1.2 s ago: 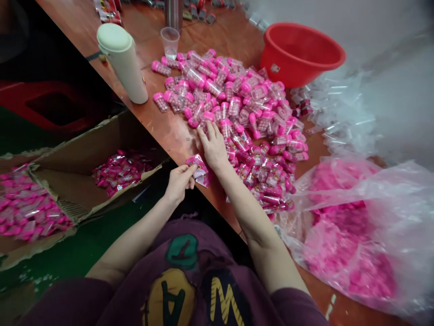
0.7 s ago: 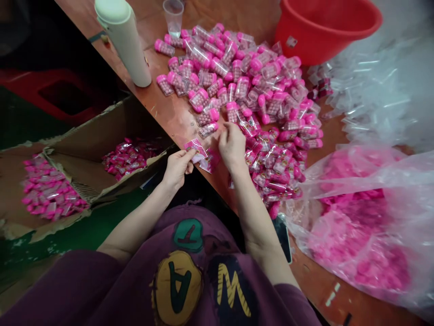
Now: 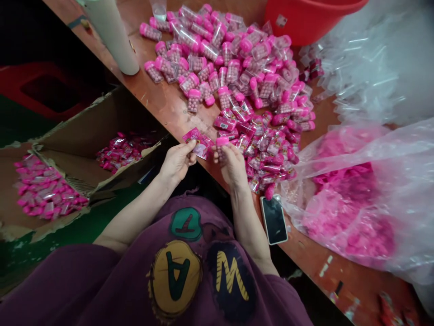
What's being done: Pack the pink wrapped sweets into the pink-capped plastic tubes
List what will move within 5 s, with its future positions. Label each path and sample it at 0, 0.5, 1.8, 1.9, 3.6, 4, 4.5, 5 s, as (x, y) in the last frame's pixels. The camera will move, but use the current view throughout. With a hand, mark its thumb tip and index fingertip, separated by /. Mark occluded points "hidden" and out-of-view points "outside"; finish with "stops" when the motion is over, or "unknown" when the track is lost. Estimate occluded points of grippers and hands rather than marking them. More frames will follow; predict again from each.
pink-capped tube of sweets: (222, 149) (234, 156) (224, 173) (223, 173) hidden hidden hidden hidden
pink printed plastic sleeve: (196, 141) (212, 152) (220, 154) (220, 154) hidden hidden hidden hidden
pink-capped tube of sweets: (194, 101) (194, 101) (194, 101) (194, 101) hidden (229, 156) (234, 172) (234, 173)
pink printed plastic sleeve: hidden hidden hidden hidden (203, 148) (214, 147) (220, 164) (218, 174)
left hand: (199, 138)/(193, 148) (218, 149)/(210, 159) (227, 157)/(218, 168) (229, 160)/(219, 171) (201, 153)/(204, 150) (209, 154)/(212, 150) (224, 171)/(213, 176) (222, 172)/(213, 181)
right hand: (223, 140)/(219, 140) (227, 154)/(229, 155) (225, 171)/(225, 160) (224, 171)/(226, 158) unknown

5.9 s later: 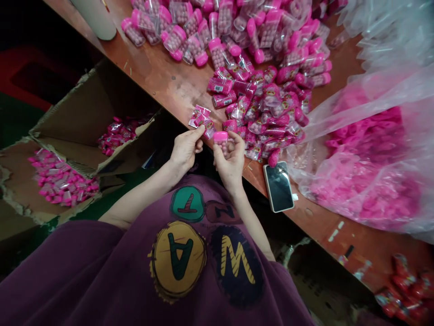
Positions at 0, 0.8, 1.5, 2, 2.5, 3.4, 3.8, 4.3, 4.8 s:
pink-capped tube of sweets: (221, 143) (215, 146) (214, 140) (215, 138) (214, 136) (207, 62) hidden hidden hidden
pink-capped tube of sweets: (217, 53) (217, 53) (217, 53) (217, 53) (217, 53) (217, 53) (216, 53) (236, 115) (249, 143)
pink printed plastic sleeve: hidden hidden hidden hidden hidden (203, 115) (203, 116) (204, 114) (229, 132)
left hand: (208, 122)/(200, 138) (218, 129)/(208, 144) (216, 130)/(208, 143) (217, 129)/(207, 145) (220, 135)/(213, 147) (196, 133)/(207, 118) (203, 128)/(210, 129) (201, 115)/(205, 109) (222, 147)/(230, 142)
right hand: (215, 143)/(227, 132) (212, 144)/(215, 145) (215, 144)/(218, 130) (214, 144)/(216, 131) (214, 144)/(217, 131) (216, 71)/(217, 64) (204, 63)/(204, 57) (230, 115)/(235, 110) (238, 134)/(241, 137)

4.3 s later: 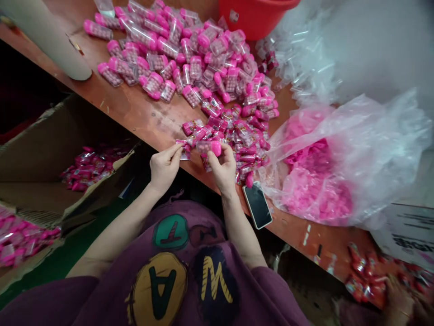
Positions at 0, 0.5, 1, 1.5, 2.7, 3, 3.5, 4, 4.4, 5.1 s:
pink-capped tube of sweets: (213, 149) (227, 174) (224, 172) (221, 171) (204, 166) (204, 171) (200, 174) (198, 170) (195, 168) (228, 142)
pink printed plastic sleeve: (184, 149) (209, 165) (204, 166) (204, 165) (195, 155) (196, 158) (194, 161) (193, 159) (194, 161) (228, 139)
left hand: (182, 150)/(185, 144) (204, 179)/(211, 173) (208, 176)/(204, 178) (209, 168)/(202, 174) (199, 154)/(196, 161) (204, 160)/(199, 165) (204, 162)/(200, 173) (203, 163)/(199, 169) (203, 168)/(199, 176) unknown
right hand: (208, 151)/(212, 145) (217, 168)/(220, 167) (208, 172)/(214, 163) (206, 168)/(212, 163) (197, 172)/(207, 156) (208, 170)/(204, 158) (199, 176)/(205, 162) (197, 174)/(202, 161) (202, 171)/(202, 164) (229, 153)/(231, 143)

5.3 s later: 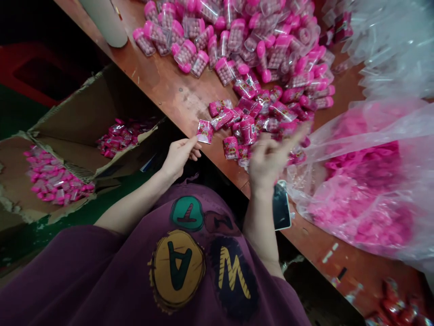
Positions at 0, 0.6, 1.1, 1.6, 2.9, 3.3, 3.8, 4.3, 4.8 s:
pink-capped tube of sweets: (224, 71) (224, 71) (224, 71) (224, 71) (224, 74) (226, 128) (235, 160) (235, 161) (230, 163)
pink printed plastic sleeve: (204, 132) (205, 140) (208, 140) (210, 127) (186, 108) (197, 118) (226, 138) (222, 141) (231, 142)
left hand: (201, 135)/(202, 148) (197, 131)/(196, 146) (201, 133)/(196, 140) (211, 136)/(203, 143) (188, 108)/(186, 117) (200, 117)/(193, 127) (228, 135)/(222, 148) (223, 142)/(222, 150) (232, 142)/(226, 155)
right hand: (255, 135)/(286, 120) (203, 150)/(200, 150) (214, 151)/(211, 147) (217, 135)/(222, 121) (224, 76)/(221, 76) (231, 126)/(230, 115) (233, 163)/(239, 148) (233, 163)/(241, 149) (233, 163)/(235, 148)

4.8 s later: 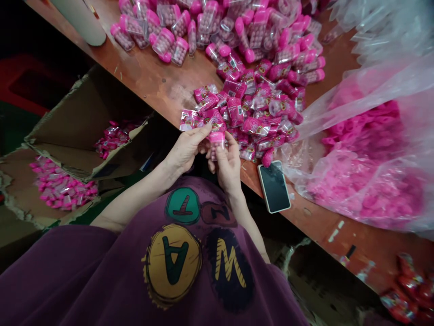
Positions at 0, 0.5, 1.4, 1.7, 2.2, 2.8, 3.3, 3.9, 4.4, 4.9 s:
pink-capped tube of sweets: (217, 144) (218, 147) (221, 142) (216, 144) (218, 142) (268, 75) hidden hidden hidden hidden
pink printed plastic sleeve: (215, 122) (213, 129) (216, 125) (213, 125) (215, 129) (269, 71) hidden hidden hidden hidden
pink printed plastic sleeve: hidden hidden hidden hidden hidden (201, 130) (197, 132) (198, 133) (188, 134) (199, 126)
left hand: (215, 122)/(213, 137) (222, 133)/(218, 144) (223, 136)/(219, 147) (219, 131)/(217, 142) (220, 131)/(216, 146) (199, 134)/(198, 149) (204, 138)/(197, 148) (199, 143)/(197, 150) (189, 143)/(191, 151) (198, 128)/(194, 140)
right hand: (219, 144)/(222, 131) (221, 144)/(222, 130) (218, 144)/(225, 128) (218, 143)/(221, 130) (217, 147)/(220, 133) (264, 104)/(285, 79) (202, 125)/(203, 122) (206, 130)/(202, 120) (207, 131)/(206, 125) (200, 129)/(202, 135)

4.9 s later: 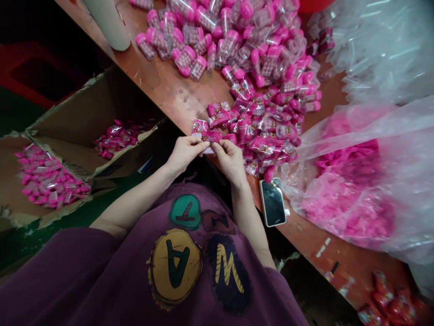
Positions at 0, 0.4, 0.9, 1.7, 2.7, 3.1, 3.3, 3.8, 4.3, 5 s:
pink-capped tube of sweets: (198, 68) (198, 68) (198, 68) (210, 103) (224, 149) (225, 150) (225, 149) (220, 150) (217, 151) (218, 148)
pink printed plastic sleeve: (212, 139) (204, 121) (186, 101) (184, 99) (216, 125) (220, 133) (219, 131) (218, 132) (216, 132) (217, 139)
left hand: (211, 142)/(206, 152) (208, 123)/(199, 134) (187, 101)/(185, 112) (184, 98)/(182, 108) (220, 127)/(215, 139) (230, 139)/(225, 139) (230, 142)/(228, 143) (226, 139)/(222, 146) (224, 136)/(219, 146) (226, 145)/(219, 155)
right hand: (213, 142)/(213, 148) (206, 124)/(207, 134) (203, 72)/(205, 87) (207, 100)/(211, 90) (229, 141)/(230, 132) (225, 147)/(229, 133) (224, 149)/(230, 133) (222, 153)/(228, 137) (218, 153)/(223, 139) (218, 154)/(225, 139)

